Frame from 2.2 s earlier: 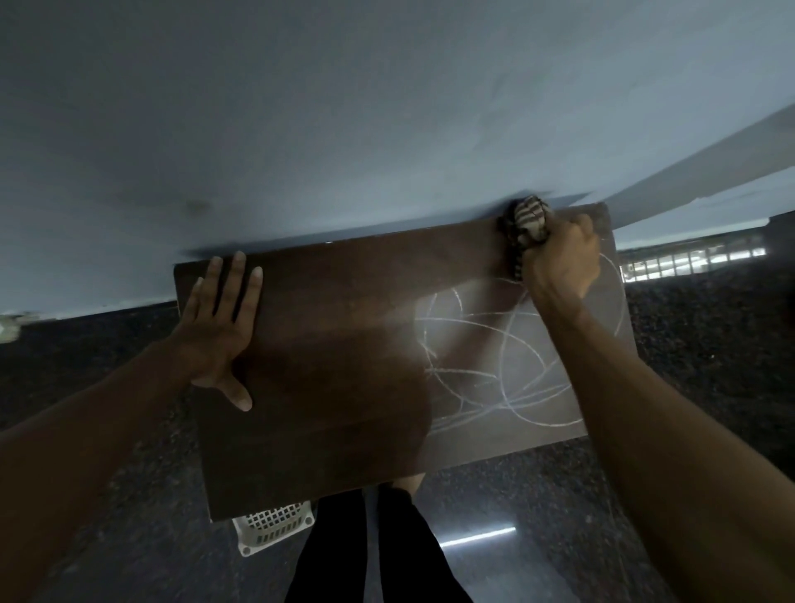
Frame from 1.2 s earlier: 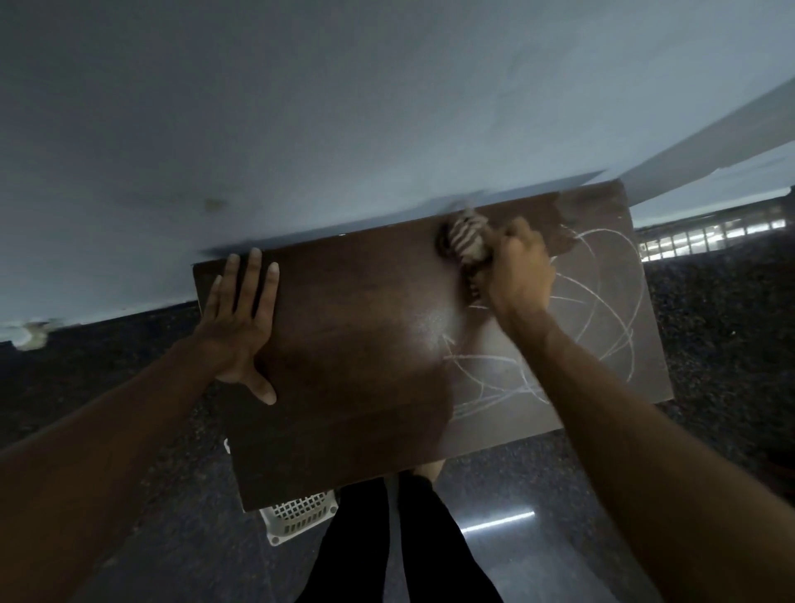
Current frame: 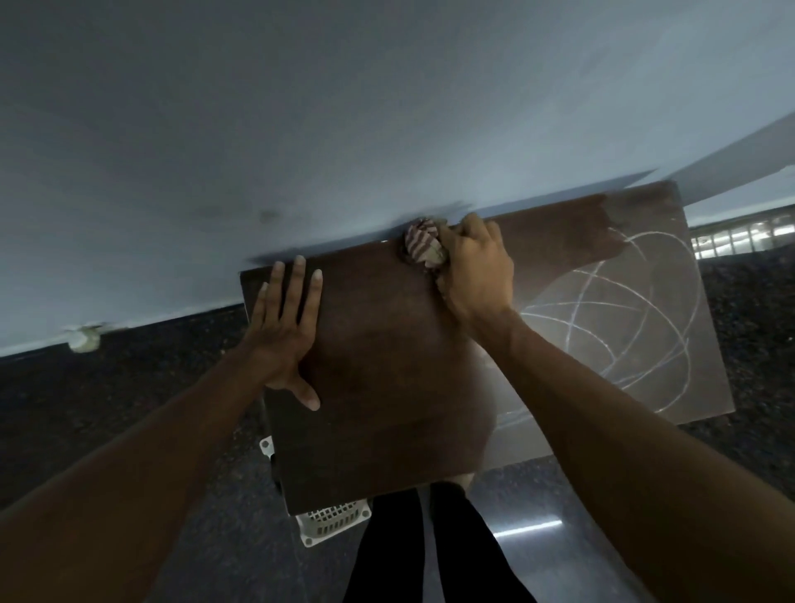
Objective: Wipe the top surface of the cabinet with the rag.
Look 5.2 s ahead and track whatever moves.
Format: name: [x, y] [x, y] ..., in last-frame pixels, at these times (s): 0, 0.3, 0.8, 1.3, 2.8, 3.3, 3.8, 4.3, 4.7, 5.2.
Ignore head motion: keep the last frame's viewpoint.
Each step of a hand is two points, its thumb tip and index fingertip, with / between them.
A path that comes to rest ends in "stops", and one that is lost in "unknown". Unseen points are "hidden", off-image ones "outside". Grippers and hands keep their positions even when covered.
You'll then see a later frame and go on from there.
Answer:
brown striped rag: [425, 244] [389, 309] [446, 373] [487, 311] [474, 421] [525, 280] [520, 375] [403, 447] [298, 451] [346, 272]
left hand: [329, 415]/[308, 269] [328, 416]/[310, 269] [338, 412]/[315, 269] [334, 421]/[313, 268] [335, 419]/[310, 272] [333, 421]/[313, 273] [332, 421]/[314, 272] [331, 415]/[309, 271] [290, 344]/[306, 274] [261, 318]/[260, 279]
right hand: [447, 263]/[445, 235] [416, 337]/[404, 294] [470, 413]/[463, 358] [505, 332]/[507, 293] [499, 439]/[484, 409] [557, 295]/[548, 275] [544, 400]/[543, 368] [431, 467]/[420, 433] [331, 470]/[320, 440] [379, 280]/[373, 266]

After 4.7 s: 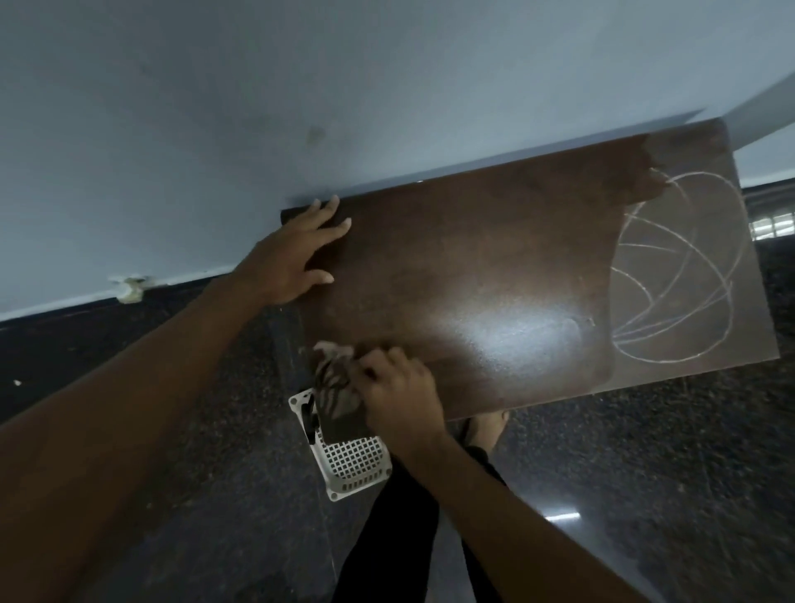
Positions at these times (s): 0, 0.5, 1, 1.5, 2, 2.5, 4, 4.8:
brown striped rag: [335, 382] [383, 210] [462, 379] [717, 320] [518, 392] [769, 326] [497, 351] [631, 234]
left hand: [328, 283]/[344, 214] [301, 254]/[301, 217] [445, 306]/[429, 240] [505, 342]/[508, 226] [512, 346]/[511, 224] [522, 352]/[513, 217] [493, 353]/[511, 208] [456, 342]/[502, 208]
right hand: [367, 400]/[356, 374] [416, 217]/[409, 205] [478, 402]/[474, 368] [746, 356]/[746, 337] [533, 417]/[532, 382] [792, 359]/[790, 334] [516, 382]/[509, 355] [642, 266]/[652, 232]

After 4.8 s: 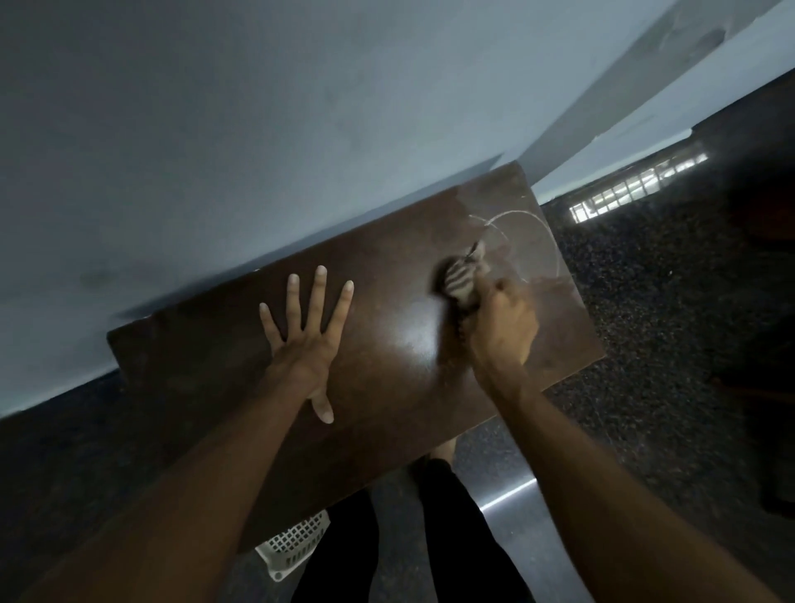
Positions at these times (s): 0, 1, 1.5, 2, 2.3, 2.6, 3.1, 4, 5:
brown striped rag: [463, 281] [409, 266] [502, 255] [404, 292] [498, 239] [504, 172] [571, 325] [542, 272] [356, 345]
left hand: [325, 425]/[342, 283] [338, 427]/[341, 279] [399, 404]/[351, 279] [402, 406]/[346, 280] [403, 404]/[345, 280] [404, 404]/[344, 278] [405, 407]/[346, 279] [392, 410]/[342, 279] [222, 462]/[170, 412]
right hand: [478, 309]/[479, 277] [428, 297]/[423, 265] [533, 281]/[525, 251] [438, 315]/[419, 281] [528, 262]/[521, 234] [535, 161]/[529, 157] [603, 335]/[584, 313] [570, 290]/[561, 269] [383, 358]/[375, 349]

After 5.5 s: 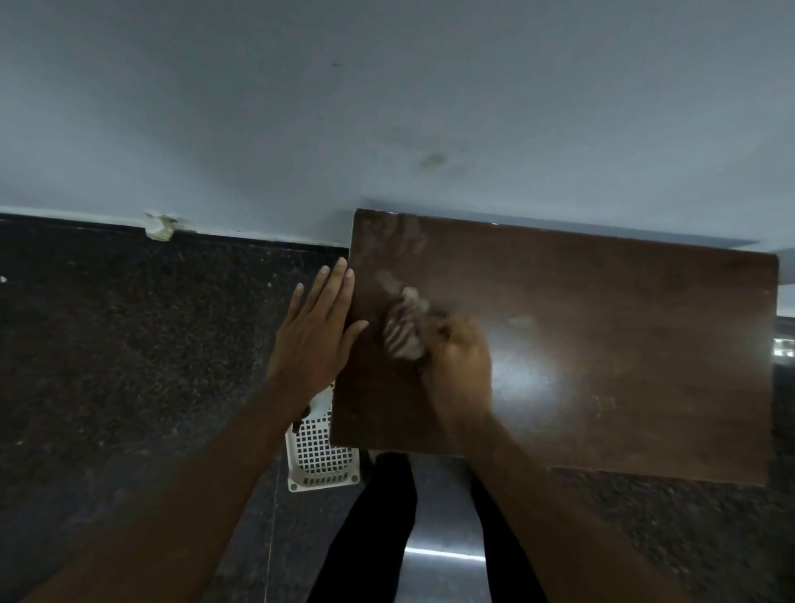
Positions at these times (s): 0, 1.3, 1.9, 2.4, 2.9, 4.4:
brown striped rag: [405, 327] [403, 231] [414, 333] [498, 247] [554, 270] [780, 413]
left hand: [363, 319]/[345, 274] [324, 251]/[326, 213] [403, 269]/[399, 215] [418, 341]/[403, 225] [422, 342]/[408, 225] [386, 342]/[380, 234]
right hand: [434, 358]/[420, 321] [426, 256]/[426, 225] [438, 362]/[428, 309] [515, 276]/[511, 251] [570, 301]/[571, 271] [772, 417]/[769, 426]

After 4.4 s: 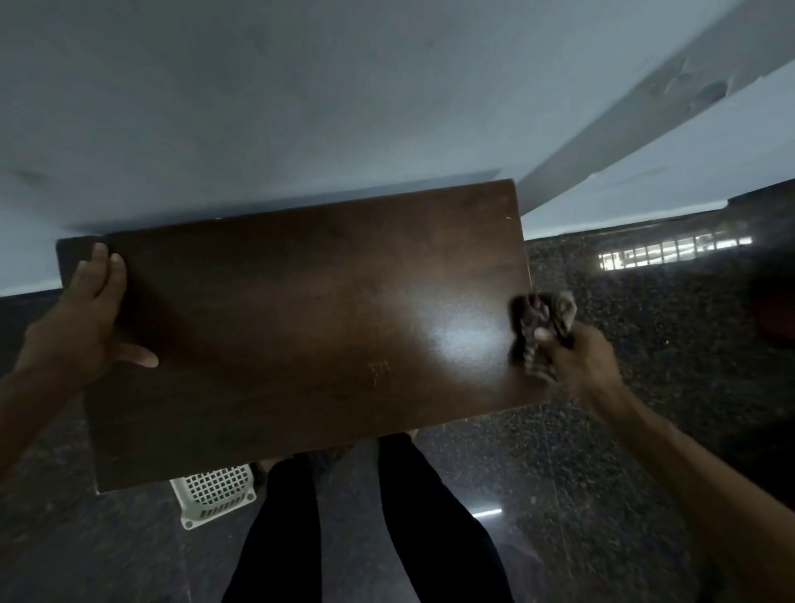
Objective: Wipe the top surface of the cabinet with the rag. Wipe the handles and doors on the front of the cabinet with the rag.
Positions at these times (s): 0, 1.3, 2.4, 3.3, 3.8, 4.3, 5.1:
brown striped rag: [544, 329] hidden [285, 459] [272, 463] [203, 469] [260, 463] [294, 430]

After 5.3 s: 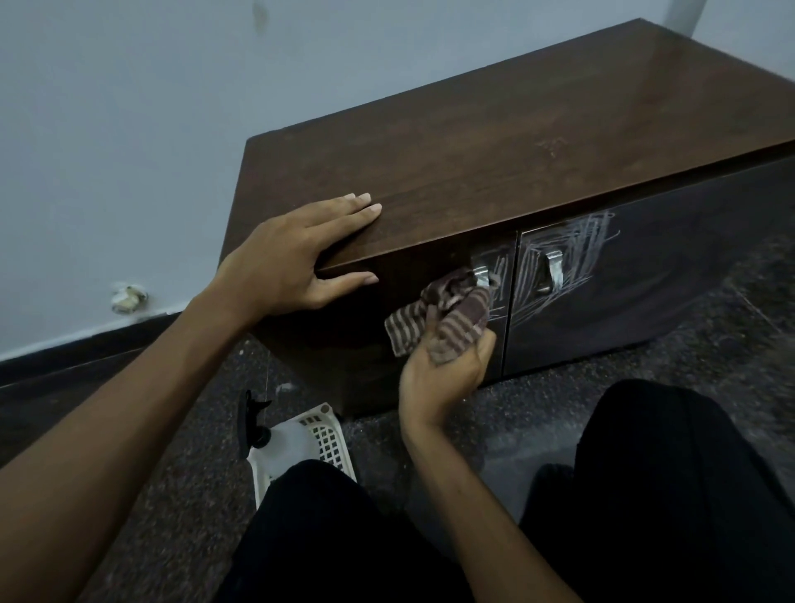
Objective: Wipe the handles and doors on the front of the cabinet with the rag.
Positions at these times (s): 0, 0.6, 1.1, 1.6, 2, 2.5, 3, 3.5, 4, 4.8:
brown striped rag: [443, 318] [441, 314] [496, 334] [422, 357] [478, 346] [359, 372] [466, 362] [375, 378] [323, 398] [441, 347]
right hand: [438, 320]/[435, 320] [433, 316]/[441, 316] [494, 339]/[497, 339] [421, 368]/[419, 372] [469, 346]/[488, 346] [390, 358]/[376, 332] [462, 356]/[480, 366] [405, 381]/[392, 349] [338, 386]/[319, 376] [453, 340]/[466, 311]

